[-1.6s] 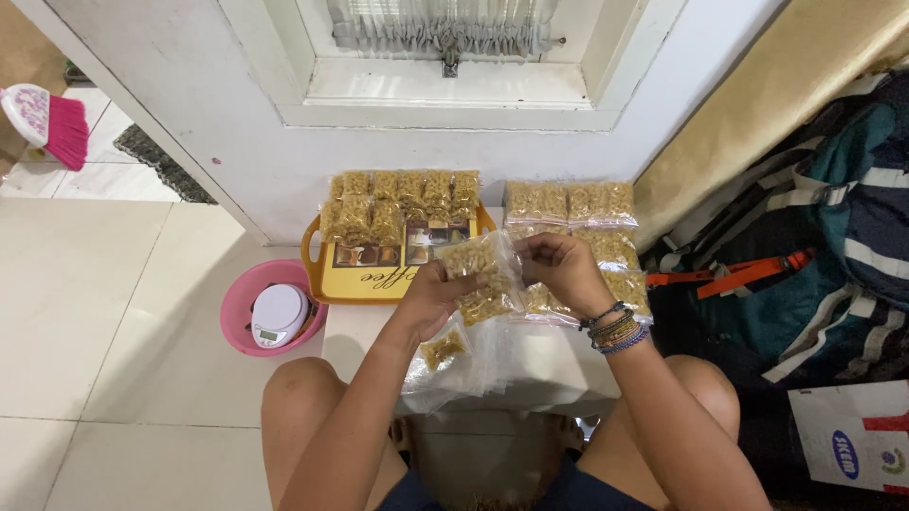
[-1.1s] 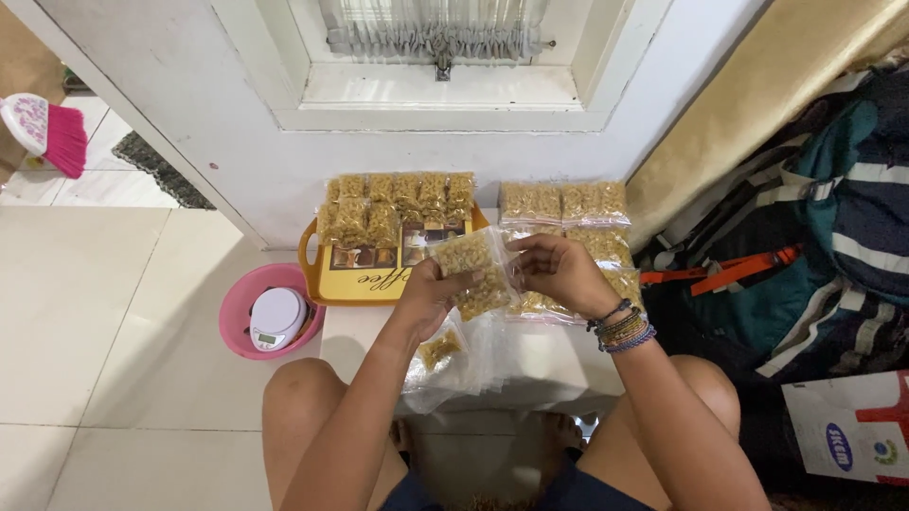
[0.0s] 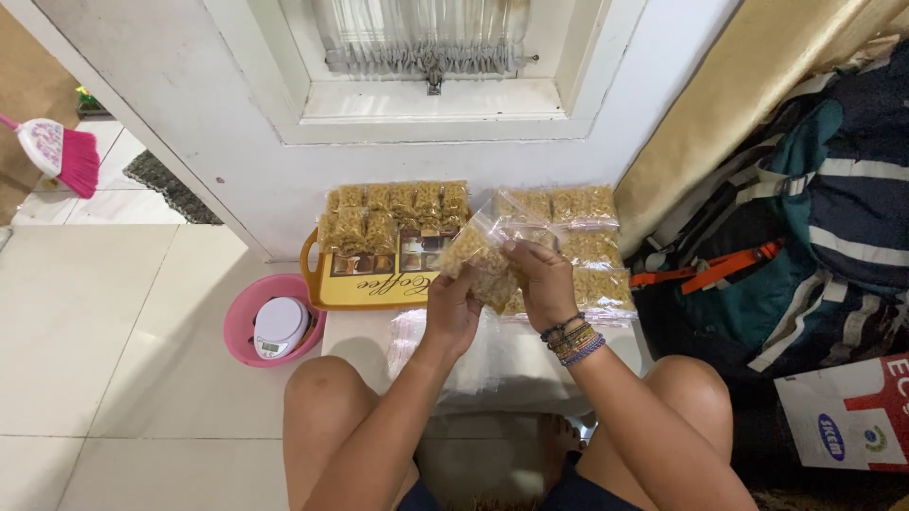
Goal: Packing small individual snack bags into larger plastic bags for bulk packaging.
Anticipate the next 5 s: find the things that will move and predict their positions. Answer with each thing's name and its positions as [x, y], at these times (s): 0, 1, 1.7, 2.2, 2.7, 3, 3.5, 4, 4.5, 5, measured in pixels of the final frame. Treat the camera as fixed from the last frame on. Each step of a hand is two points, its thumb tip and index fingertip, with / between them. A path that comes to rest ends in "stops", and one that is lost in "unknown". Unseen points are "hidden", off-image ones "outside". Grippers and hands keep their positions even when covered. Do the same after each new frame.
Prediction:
large zip bag filled with snack packets: [481, 261] [512, 246] [522, 255] [502, 275] [490, 268] [493, 260] [489, 266] stops
left hand: [475, 261]/[474, 256] [450, 365]/[513, 358] [435, 333]/[449, 344] [483, 254]/[464, 230] [479, 254]/[473, 257] [500, 271]/[491, 261] [488, 271]/[476, 271] [491, 278]/[482, 273] [493, 275]/[481, 271] [479, 273]/[472, 266]
right hand: [509, 248]/[511, 246] [534, 226]/[544, 221] [547, 232]/[555, 227] [516, 251]/[520, 242] [522, 246]/[522, 239] [508, 268]/[515, 240] [514, 268]/[523, 257] [501, 271]/[509, 255] [510, 262]/[512, 257] [519, 255]/[513, 251]

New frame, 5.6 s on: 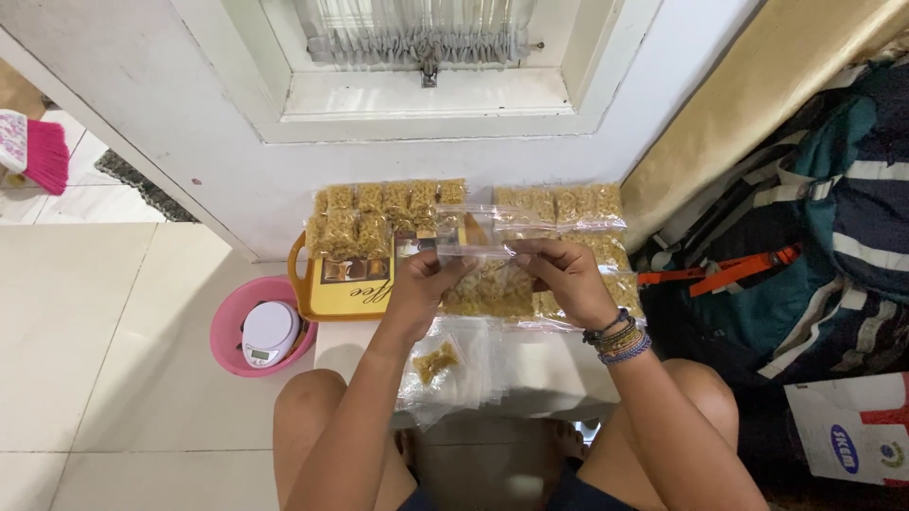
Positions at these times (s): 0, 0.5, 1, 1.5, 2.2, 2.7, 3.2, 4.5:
large zip bag filled with snack packets: [486, 277] [494, 292] [500, 301] [499, 303] [496, 298] [495, 293] [493, 289] [496, 258]
left hand: [467, 262]/[465, 260] [459, 269]/[464, 259] [456, 273]/[464, 260] [446, 269]/[457, 257] [439, 265]/[452, 261] [454, 274]/[458, 258] [458, 278]/[463, 260] [478, 262]/[462, 284]
right hand: [528, 261]/[520, 248] [542, 265]/[526, 252] [552, 267]/[532, 256] [555, 271]/[531, 262] [524, 285]/[528, 270] [527, 278]/[525, 268] [530, 280]/[520, 270] [521, 259]/[523, 251]

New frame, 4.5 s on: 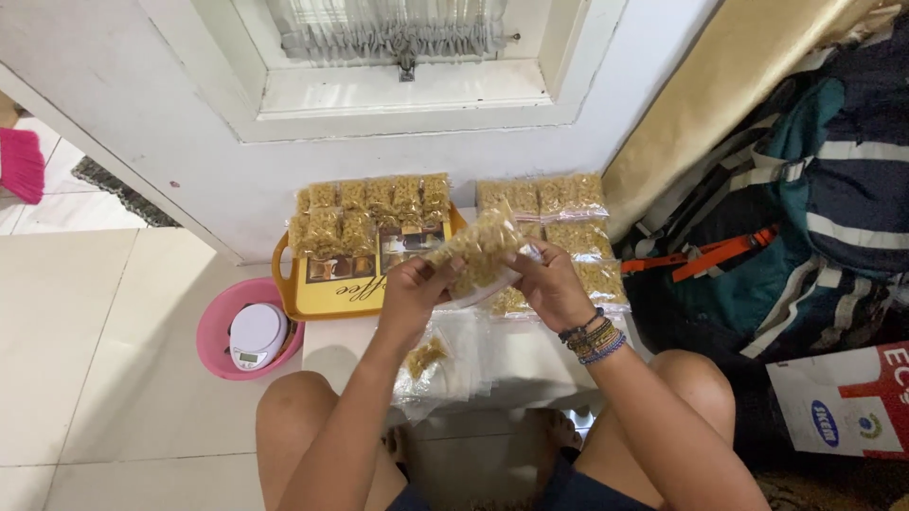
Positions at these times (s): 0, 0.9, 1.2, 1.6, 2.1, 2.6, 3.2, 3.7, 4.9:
large zip bag filled with snack packets: [479, 253] [475, 262] [471, 258] [474, 265] [470, 269] [475, 269] [482, 271] [514, 275] [519, 291]
left hand: [461, 257]/[446, 280] [471, 277]/[462, 261] [465, 276]/[455, 254] [454, 281]/[447, 256] [448, 277]/[442, 253] [451, 278]/[445, 254] [462, 280]/[455, 263] [424, 260]/[415, 238] [419, 267]/[406, 245]
right hand: [504, 253]/[505, 245] [498, 251]/[509, 260] [496, 260]/[508, 253] [494, 267]/[504, 250] [493, 278]/[495, 237] [498, 266]/[509, 261] [506, 268]/[515, 260] [532, 273]/[533, 254] [507, 309]/[508, 290]

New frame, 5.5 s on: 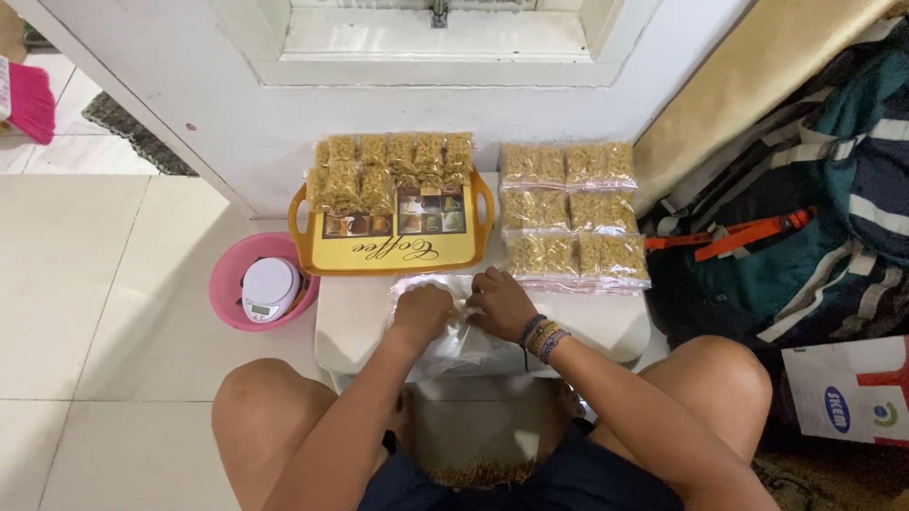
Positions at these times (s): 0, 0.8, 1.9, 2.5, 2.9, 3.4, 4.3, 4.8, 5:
empty clear zip bag: [454, 324] [481, 273] [478, 236] [425, 188] [334, 170] [294, 166] [390, 191] [444, 218] [453, 222]
small yellow snack packet: hidden hidden hidden hidden hidden hidden [472, 198] [501, 225] [503, 236]
left hand: [434, 319]/[437, 312] [457, 300]/[423, 258] [485, 246]/[425, 186] [423, 205]/[419, 195] [336, 181]/[314, 158] [315, 163]/[322, 152] [403, 210]/[406, 188] [455, 244]/[466, 220] [477, 256]/[484, 234]
right hand: [467, 320]/[473, 307] [511, 247]/[510, 237] [517, 226]/[514, 213] [512, 203]/[499, 204] [409, 210]/[414, 189] [356, 208]/[374, 170] [467, 208]/[467, 195] [511, 220]/[515, 214] [503, 230]/[501, 224]

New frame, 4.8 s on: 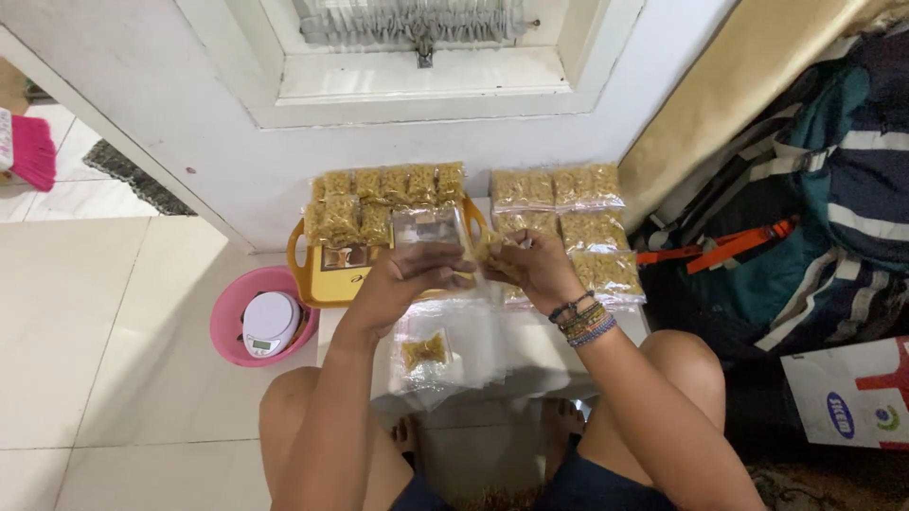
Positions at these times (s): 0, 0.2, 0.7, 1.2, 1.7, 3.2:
empty clear zip bag: [438, 248] [446, 252] [434, 235] [418, 228] [434, 235] [460, 244]
small yellow snack packet: [493, 253] [495, 263] [508, 243] [530, 227] [516, 234] [483, 253]
left hand: [448, 274]/[458, 250] [469, 284]/[475, 263] [451, 255]/[451, 241] [421, 245]/[424, 238] [438, 251]/[442, 246] [471, 272]/[465, 266]
right hand: [502, 247]/[506, 241] [495, 257]/[493, 251] [515, 244]/[526, 232] [528, 228]/[538, 230] [521, 239]/[523, 237] [497, 267]/[500, 236]

